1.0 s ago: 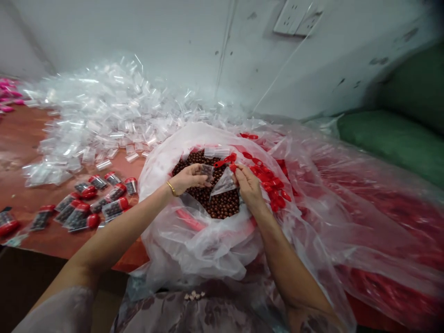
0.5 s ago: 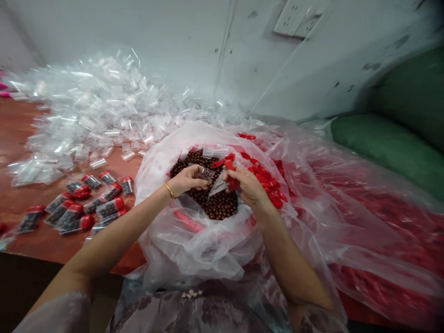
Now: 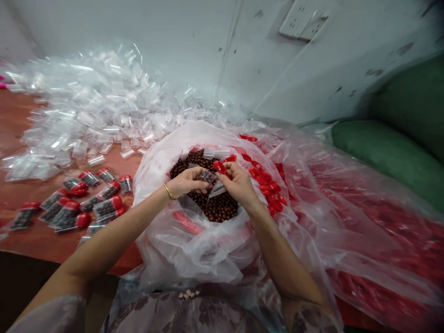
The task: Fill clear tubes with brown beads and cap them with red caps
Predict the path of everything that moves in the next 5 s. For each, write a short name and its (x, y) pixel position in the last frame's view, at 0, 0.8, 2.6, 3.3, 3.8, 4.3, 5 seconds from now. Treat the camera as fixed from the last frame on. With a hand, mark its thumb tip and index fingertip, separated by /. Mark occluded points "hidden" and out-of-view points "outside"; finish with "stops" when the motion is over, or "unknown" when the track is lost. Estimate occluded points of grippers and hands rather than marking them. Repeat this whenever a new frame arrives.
clear bead tube: (207, 178) (202, 177) hidden (101, 181) stops
red cap: (219, 167) (210, 172) hidden (106, 174) stops
clear bead tube: hidden hidden (192, 171) (193, 177) (202, 167) (214, 179) (208, 182)
red cap: hidden hidden (216, 163) (225, 170) (231, 169) (225, 172) (214, 177)
left hand: (215, 187)/(210, 178) (216, 186)/(207, 180) (118, 178)/(113, 169) (198, 175)/(190, 184) (208, 172)/(204, 171) (219, 188)/(216, 182) (218, 191)/(212, 187)
right hand: (217, 173)/(217, 169) (216, 182)/(208, 166) (220, 165)/(216, 163) (224, 176)/(219, 168) (229, 174)/(224, 166) unknown

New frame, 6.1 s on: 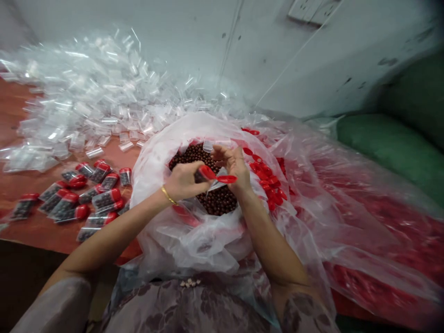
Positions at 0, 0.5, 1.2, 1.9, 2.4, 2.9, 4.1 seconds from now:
clear bead tube: (201, 176) (156, 177) (195, 187) (197, 185) (196, 186) (198, 186) (197, 183)
red cap: (208, 173) (163, 171) (198, 177) (199, 175) (196, 175) (198, 176) (197, 170)
left hand: (207, 182)/(201, 180) (171, 180)/(162, 181) (203, 183)/(200, 190) (200, 182)/(203, 179) (199, 179)/(201, 183) (199, 178)/(201, 184) (197, 175)/(202, 171)
right hand: (231, 149)/(208, 150) (199, 174)/(190, 167) (188, 193)/(197, 172) (193, 187)/(195, 169) (190, 189)/(193, 167) (190, 190)/(194, 170) (189, 193)/(198, 162)

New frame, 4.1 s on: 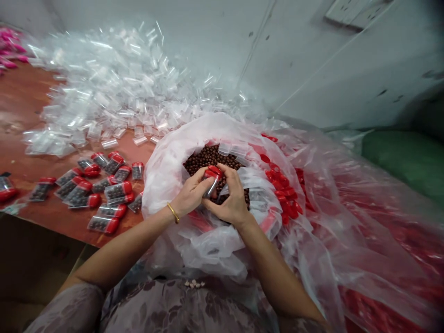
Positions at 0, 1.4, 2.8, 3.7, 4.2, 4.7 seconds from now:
clear bead tube: (212, 185) (211, 187) hidden (209, 202) (202, 199) (218, 194)
red cap: (214, 172) (212, 176) hidden (214, 201) (210, 197) (224, 192)
left hand: (213, 177)/(217, 174) (217, 179)/(215, 178) (212, 210)/(213, 207) (214, 203)/(211, 202) (217, 204)/(207, 209) (228, 199)/(220, 205)
right hand: (203, 194)/(216, 164) (200, 195)/(212, 172) (203, 186)/(194, 190) (241, 161)/(204, 167) (373, 135)/(274, 124) (267, 152)/(237, 130)

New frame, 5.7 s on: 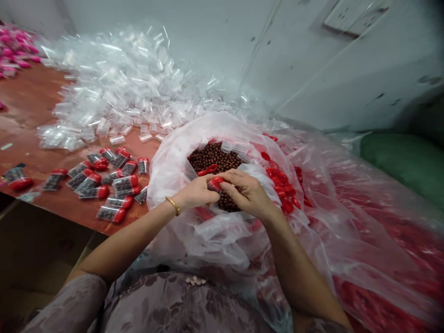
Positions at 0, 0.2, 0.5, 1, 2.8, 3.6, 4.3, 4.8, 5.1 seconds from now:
clear bead tube: (212, 186) (219, 196) (227, 196) (220, 192) (217, 180) (219, 186) (220, 183) (217, 181) (216, 180)
red cap: (217, 183) (226, 193) (238, 197) hidden hidden hidden hidden hidden hidden
red cap: hidden hidden hidden hidden hidden (316, 178) (237, 175) (225, 175) (222, 175)
left hand: (215, 199)/(218, 193) (221, 208)/(221, 201) (230, 214)/(222, 210) (222, 205)/(225, 204) (224, 192)/(223, 181) (227, 193)/(228, 194) (227, 190)/(225, 185) (221, 190)/(222, 189) (219, 193)/(219, 193)
right hand: (220, 185)/(214, 184) (216, 193)/(224, 197) (225, 199)/(241, 201) (281, 160)/(280, 182) unknown

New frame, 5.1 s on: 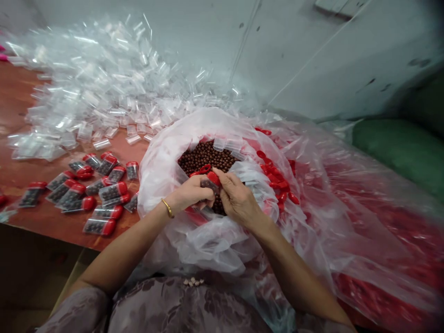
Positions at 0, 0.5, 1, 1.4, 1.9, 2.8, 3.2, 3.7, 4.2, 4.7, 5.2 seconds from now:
clear bead tube: (208, 185) (209, 190) (210, 185) (207, 185) (208, 186) (211, 191) (213, 198) (185, 196) hidden hidden hidden
red cap: (214, 179) (214, 190) (228, 178) (213, 178) (213, 179) (218, 190) (206, 191) (191, 191) hidden hidden hidden
red cap: (201, 171) (201, 171) (201, 171) (201, 171) (201, 171) (201, 171) (201, 171) (201, 171) (201, 171) (208, 179) (242, 159)
left hand: (212, 199)/(212, 199) (211, 204)/(218, 197) (212, 200)/(217, 191) (211, 197)/(214, 191) (211, 199)/(211, 197) (214, 205)/(214, 201) (219, 206)/(219, 205) (196, 199)/(194, 198) (156, 164)/(166, 155) (214, 139)/(222, 133) (220, 146)/(216, 139)
right hand: (222, 188)/(211, 166) (220, 197)/(205, 180) (232, 186)/(220, 173) (217, 184)/(206, 172) (217, 186)/(207, 173) (244, 168)/(218, 170) (209, 172)/(201, 150) (227, 163)/(213, 162) (209, 174)/(206, 167) (214, 182)/(210, 178) (249, 165)/(243, 161)

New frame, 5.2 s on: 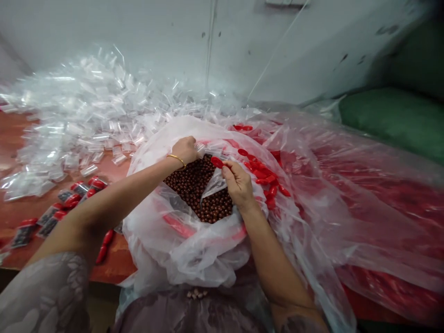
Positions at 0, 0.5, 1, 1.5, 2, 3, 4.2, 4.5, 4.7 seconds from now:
red cap: (218, 163) (235, 170) (233, 168) (214, 167) (210, 173) (189, 174) hidden hidden hidden
clear bead tube: (200, 151) (192, 176) (200, 169) (195, 176) (195, 178) (188, 178) hidden hidden hidden
left hand: (199, 153)/(195, 146) (188, 180)/(188, 181) (204, 179)/(200, 167) (201, 185)/(200, 177) (200, 186)/(200, 181) (201, 184)/(193, 182) unknown
right hand: (223, 168)/(219, 165) (224, 168)/(228, 165) (224, 170)/(225, 165) (209, 173)/(212, 167) (205, 176)/(208, 175) (202, 184)/(194, 164) (254, 174)/(248, 164) (264, 178)/(261, 176) (257, 166)/(253, 168)

